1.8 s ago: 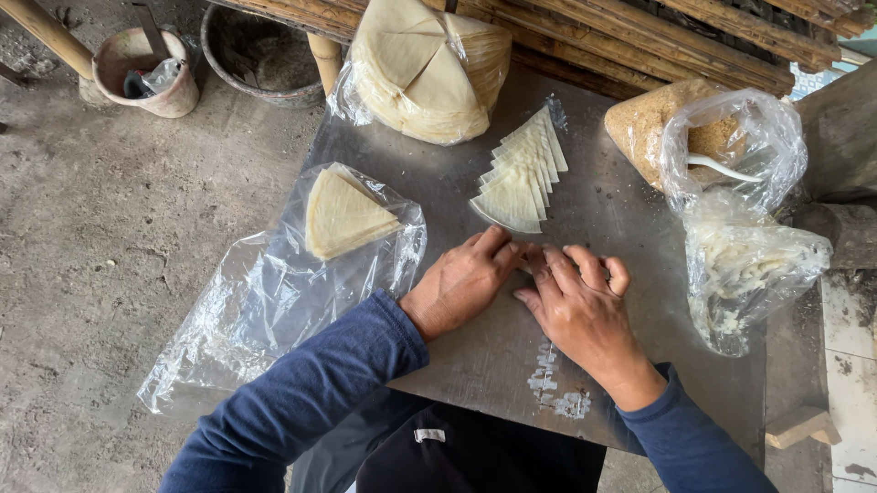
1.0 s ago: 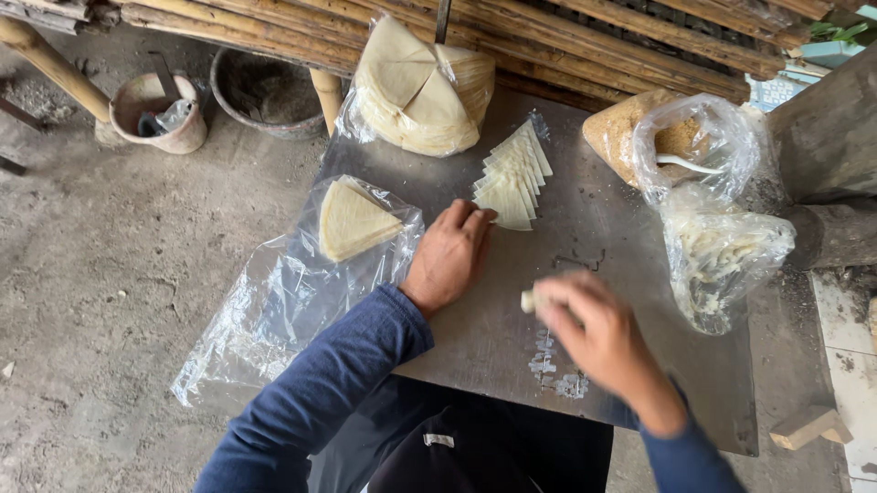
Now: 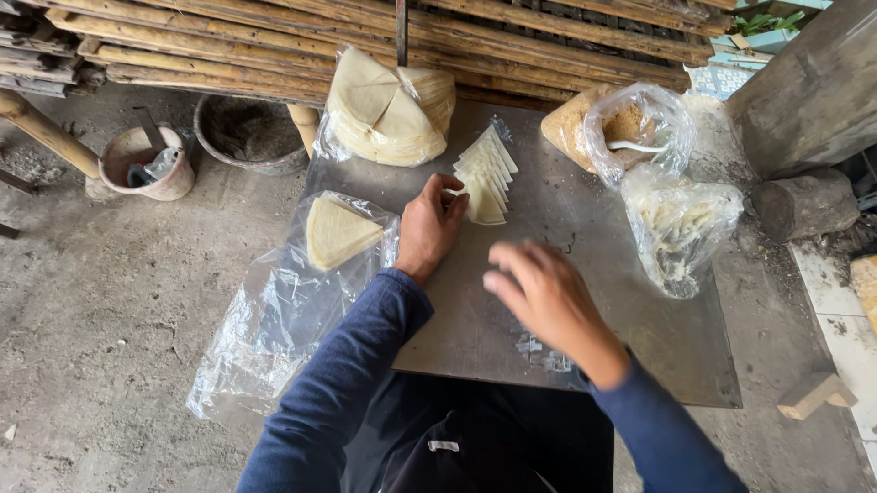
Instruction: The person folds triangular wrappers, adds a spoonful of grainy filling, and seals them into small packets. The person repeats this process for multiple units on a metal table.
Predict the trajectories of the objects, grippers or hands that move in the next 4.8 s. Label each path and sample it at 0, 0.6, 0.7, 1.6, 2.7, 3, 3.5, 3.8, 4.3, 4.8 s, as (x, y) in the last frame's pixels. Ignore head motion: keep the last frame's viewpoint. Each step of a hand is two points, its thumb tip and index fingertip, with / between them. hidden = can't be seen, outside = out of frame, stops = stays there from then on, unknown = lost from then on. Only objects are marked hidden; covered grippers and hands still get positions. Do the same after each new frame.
white plastic spoon: (632, 147) (632, 147) (632, 147) (629, 148) (636, 149) (648, 142) (537, 245) (514, 256) (503, 255) (523, 248)
triangular pastry wrapper: (478, 200) (512, 168) (537, 161) (496, 263) stops
left hand: (464, 198)/(455, 187) (457, 193)/(452, 186) (459, 198)/(453, 188) (481, 264)/(471, 243) (480, 270)/(475, 246) (476, 270)/(471, 248) (473, 266)/(468, 248) (469, 264)/(467, 244) stops
right hand: (489, 283)/(497, 260) (520, 154)/(520, 154) (540, 146)/(541, 145) (643, 156)/(650, 135) (662, 157)/(654, 151) (680, 157)/(670, 151) (574, 250)/(563, 247) (550, 264)/(546, 256) (539, 273)/(529, 262) (560, 262)/(557, 254)

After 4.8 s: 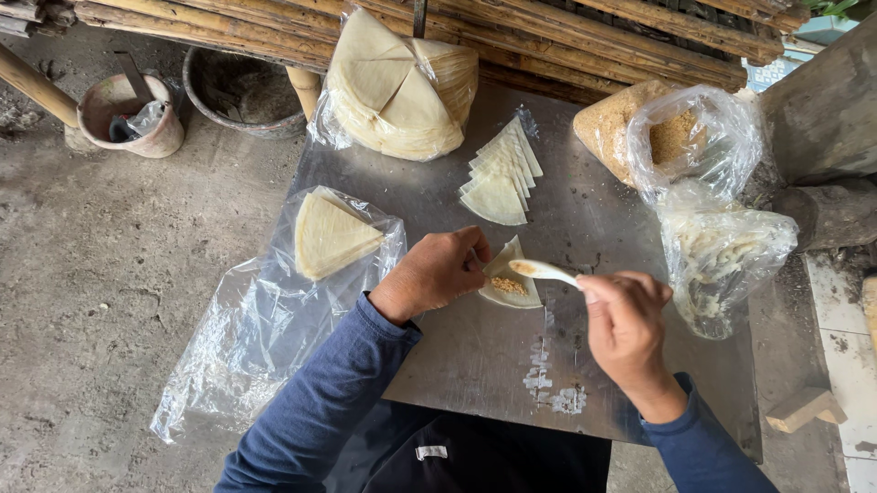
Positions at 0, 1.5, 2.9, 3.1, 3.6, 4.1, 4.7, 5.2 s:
white plastic spoon: (548, 273) (667, 156) stops
left hand: (479, 278)/(482, 258) (492, 279)/(490, 260) (498, 300)/(499, 282) (495, 302)/(499, 281) (492, 300)/(501, 267) (499, 294)/(499, 283) (495, 276)/(491, 261) (501, 280)/(496, 272)
right hand: (586, 289)/(584, 280) (542, 297)/(531, 282) (514, 307)/(511, 288) (513, 306)/(511, 284) (512, 299)/(513, 281) (521, 297)/(515, 284) (522, 284)/(517, 273) (513, 286)/(512, 279)

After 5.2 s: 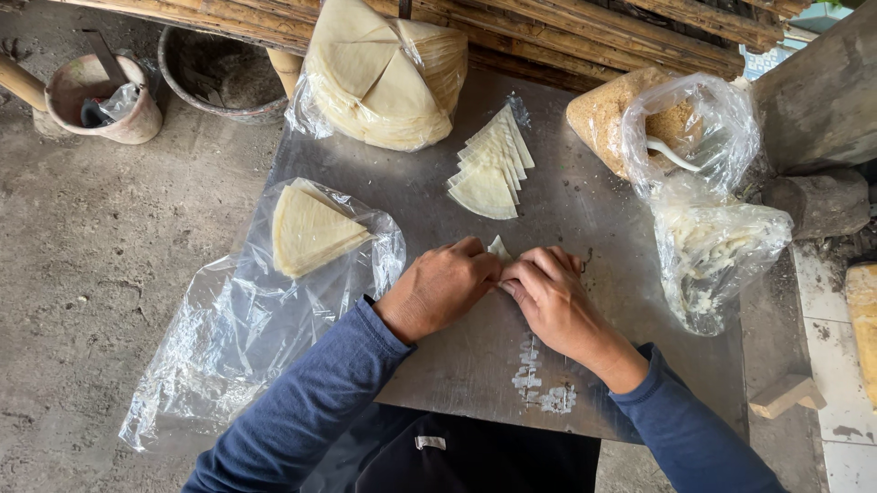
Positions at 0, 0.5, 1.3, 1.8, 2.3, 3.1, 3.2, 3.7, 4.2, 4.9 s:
triangular pastry wrapper: (499, 264) (498, 259) (498, 254) (498, 252) (499, 270) (506, 254) (507, 255) (513, 259) (465, 455) hidden
left hand: (495, 281)/(489, 272) (488, 268)/(483, 260) (484, 257)/(483, 248) (482, 261)/(486, 252) (476, 271)/(480, 266) (493, 253)/(491, 242) (495, 255)/(491, 244) (496, 245)/(496, 254) (474, 218)/(464, 211) (460, 197)/(449, 188)
right hand: (506, 286)/(505, 279) (501, 283)/(500, 272) (502, 272)/(503, 263) (505, 265)/(503, 256) (504, 296)/(502, 269) (513, 268)/(505, 243) (514, 267)/(508, 243) (530, 268)/(530, 248) (481, 459)/(482, 447) outside

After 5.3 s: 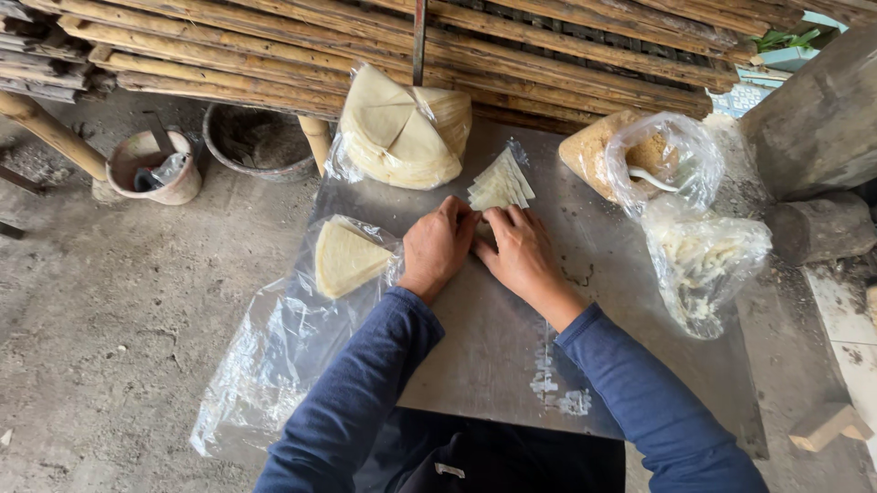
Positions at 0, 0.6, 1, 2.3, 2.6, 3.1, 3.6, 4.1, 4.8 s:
white plastic spoon: (650, 178) (650, 178) (650, 178) (655, 177) (662, 170) (585, 247) (534, 277) (530, 283) (641, 170)
triangular pastry wrapper: (491, 200) (537, 183) (525, 239) (519, 284) stops
left hand: (478, 214)/(466, 213) (483, 227)/(477, 219) (500, 239)/(495, 240) (496, 275)/(499, 261) (496, 278)/(493, 262) (491, 278)/(491, 268) (487, 276)/(486, 266) (489, 272)/(487, 265) (491, 270)/(496, 261)
right hand: (477, 241)/(485, 219) (557, 162)/(556, 163) (536, 248)/(531, 236) (679, 180)/(674, 178) (697, 180)/(689, 177) (627, 258)/(615, 252) (571, 296)/(564, 282) (558, 310)/(548, 295) (655, 197)/(659, 171)

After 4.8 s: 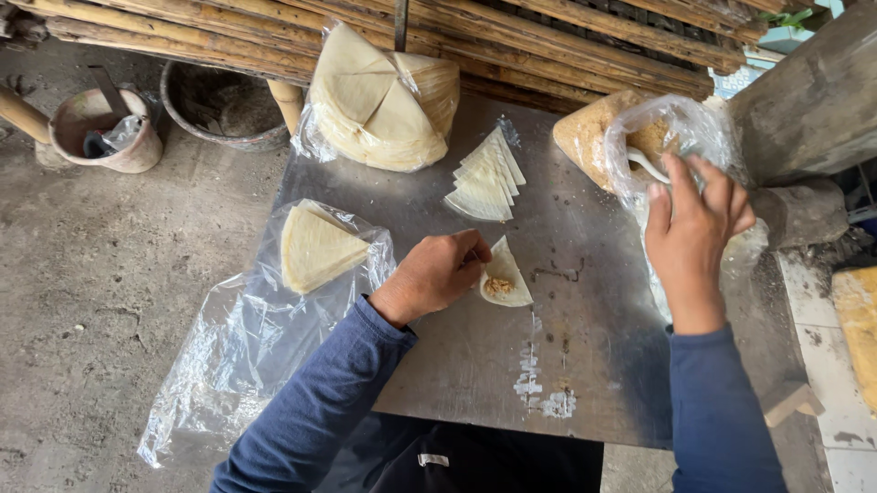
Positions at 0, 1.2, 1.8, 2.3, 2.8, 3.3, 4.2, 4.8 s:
triangular pastry wrapper: (503, 278) (498, 274) (497, 271) (499, 264) (497, 264) (500, 261) (498, 256) (497, 253)
left hand: (477, 267)/(482, 257) (487, 281)/(489, 268) (487, 288)/(491, 281) (494, 293)/(498, 273) (489, 278)/(492, 270) (490, 261)/(485, 252) (490, 266)/(485, 259) (491, 254)/(482, 244)
right hand: (657, 193)/(665, 165) (511, 293)/(508, 272) (505, 295)/(500, 282) (504, 295)/(505, 281) (507, 278)/(505, 270) (502, 289)/(504, 276) (499, 276)/(500, 263) (503, 264)/(504, 252)

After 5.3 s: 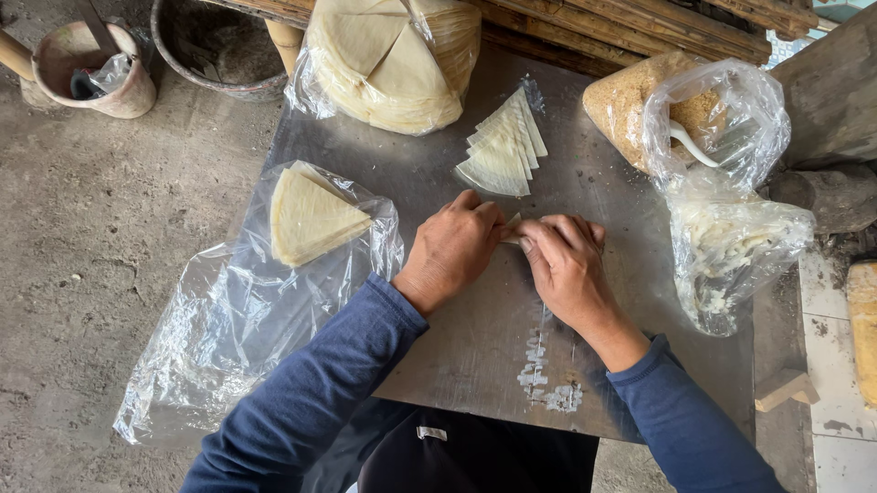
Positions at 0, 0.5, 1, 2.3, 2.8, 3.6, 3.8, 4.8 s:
triangular pastry wrapper: (513, 231) (516, 227) (512, 235) (557, 385) hidden hidden hidden hidden
triangular pastry wrapper: (491, 173) (491, 173) (491, 173) (492, 180) (505, 169) (503, 160) (496, 146) (515, 263)
left hand: (503, 227)/(497, 221) (506, 234)/(499, 222) (498, 233)/(502, 221) (469, 195)/(465, 176) (478, 170)/(464, 162) (479, 158)/(466, 135) (483, 159)/(471, 137) (502, 238)/(495, 237)
right hand: (520, 241)/(519, 227) (523, 239)/(524, 215) (521, 242)/(519, 233) (579, 397)/(569, 376) (512, 367)/(514, 354) (491, 213)/(508, 177) (500, 172)/(505, 157) (521, 296)/(515, 275)

